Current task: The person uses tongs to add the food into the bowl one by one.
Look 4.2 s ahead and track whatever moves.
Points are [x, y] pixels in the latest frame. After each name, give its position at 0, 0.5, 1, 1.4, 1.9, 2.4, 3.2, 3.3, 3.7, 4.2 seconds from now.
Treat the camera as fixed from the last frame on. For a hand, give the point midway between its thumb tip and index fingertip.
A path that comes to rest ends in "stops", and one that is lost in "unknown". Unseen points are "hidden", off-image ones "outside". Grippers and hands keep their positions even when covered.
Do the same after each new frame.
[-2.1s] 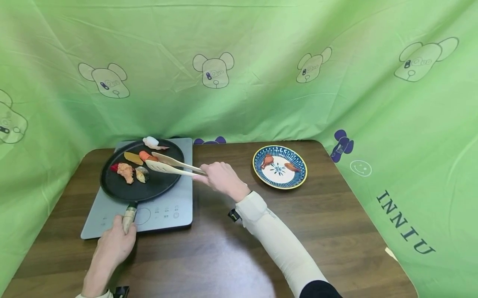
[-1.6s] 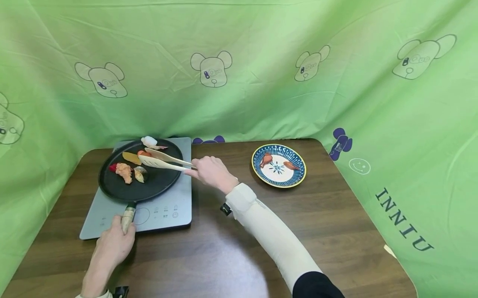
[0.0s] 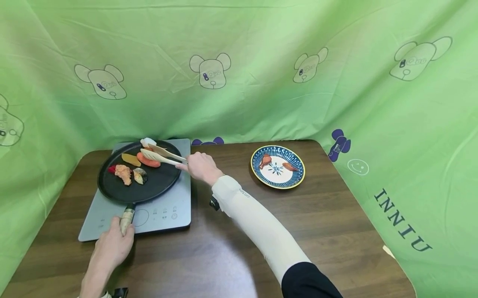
cream kitchen tongs: [176, 160] [176, 161] [179, 157] [199, 157] [242, 158] [271, 162] [281, 169] [282, 169] [289, 174] [287, 173]
right hand: [186, 167] [186, 168] [191, 165] [212, 164] [252, 165] [281, 168] [294, 173] [296, 173] [304, 179] [301, 181]

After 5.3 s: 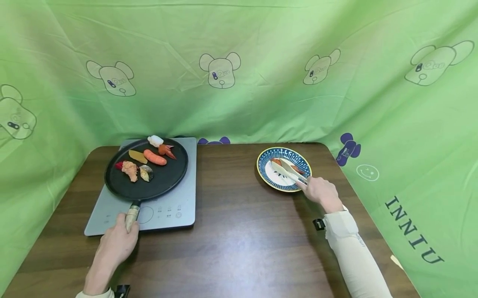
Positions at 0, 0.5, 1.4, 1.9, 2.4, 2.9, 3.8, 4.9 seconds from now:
cream kitchen tongs: [297, 177] [297, 174] [291, 169] [285, 167] [274, 165] [263, 161] [225, 156] [192, 166]
brown chicken drumstick: [277, 162] [277, 157] [268, 148] [260, 145] [249, 142] [236, 139] [193, 137] [156, 155]
right hand: [310, 186] [311, 185] [305, 182] [295, 175] [287, 176] [275, 172] [239, 167] [209, 177]

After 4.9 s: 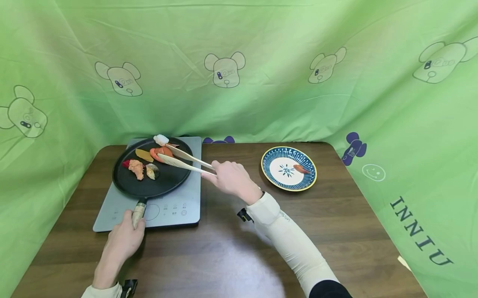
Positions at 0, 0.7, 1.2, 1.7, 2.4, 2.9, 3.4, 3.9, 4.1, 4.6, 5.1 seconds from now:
cream kitchen tongs: [196, 165] [185, 170] [183, 170] [185, 159] [183, 156] [181, 154] [181, 155] [181, 156] [184, 154] [200, 151] [223, 156]
brown chicken drumstick: [161, 153] [149, 158] [148, 158] [158, 147] [156, 144] [156, 143] [156, 145] [160, 145] [162, 148] stops
right hand: [214, 175] [199, 178] [197, 178] [199, 168] [195, 164] [193, 163] [193, 164] [193, 164] [195, 162] [212, 159] [235, 164]

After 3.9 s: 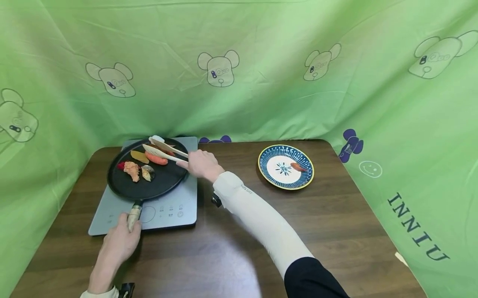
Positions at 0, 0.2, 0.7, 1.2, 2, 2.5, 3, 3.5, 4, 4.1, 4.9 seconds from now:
cream kitchen tongs: [176, 156] [179, 155] [196, 152] [219, 156] [255, 166] [290, 172] [310, 175] [319, 177] stops
right hand: [189, 164] [191, 162] [208, 159] [232, 164] [271, 172] [303, 174] [325, 179] [334, 182] [332, 184] stops

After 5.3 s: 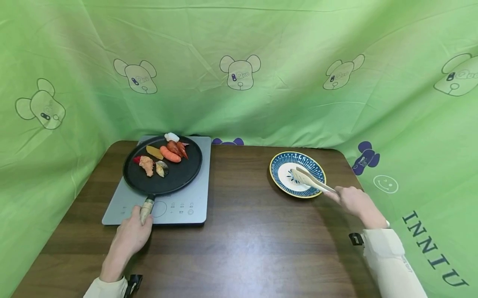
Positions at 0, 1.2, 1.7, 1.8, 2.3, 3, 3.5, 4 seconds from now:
cream kitchen tongs: [325, 187] [312, 183] [299, 177] [297, 176] [280, 171] [254, 167] [235, 168] [216, 169]
brown chicken wing: [298, 172] [285, 164] [272, 157] [269, 156] [251, 153] [224, 151] [203, 153] [183, 158]
right hand: [338, 197] [326, 194] [315, 189] [312, 188] [295, 183] [269, 179] [250, 178] [232, 178]

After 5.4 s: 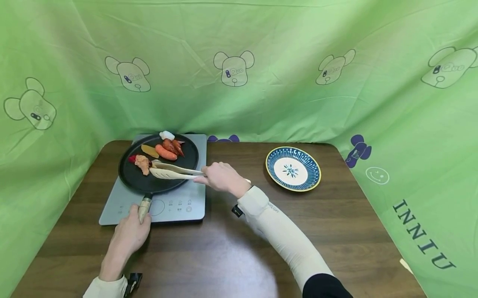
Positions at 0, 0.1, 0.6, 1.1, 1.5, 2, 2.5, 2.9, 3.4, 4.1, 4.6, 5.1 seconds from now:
cream kitchen tongs: [192, 175] [192, 174] [194, 171] [197, 169] [196, 169] [195, 166] [223, 162] [243, 161] [267, 162] [301, 173] [311, 179] [316, 184]
brown chicken wing: [160, 168] [160, 167] [164, 164] [168, 163] stops
right hand: [205, 181] [205, 180] [206, 177] [207, 175] [205, 175] [208, 173] [232, 169] [254, 168] [277, 169] [312, 182] [321, 189] [326, 196]

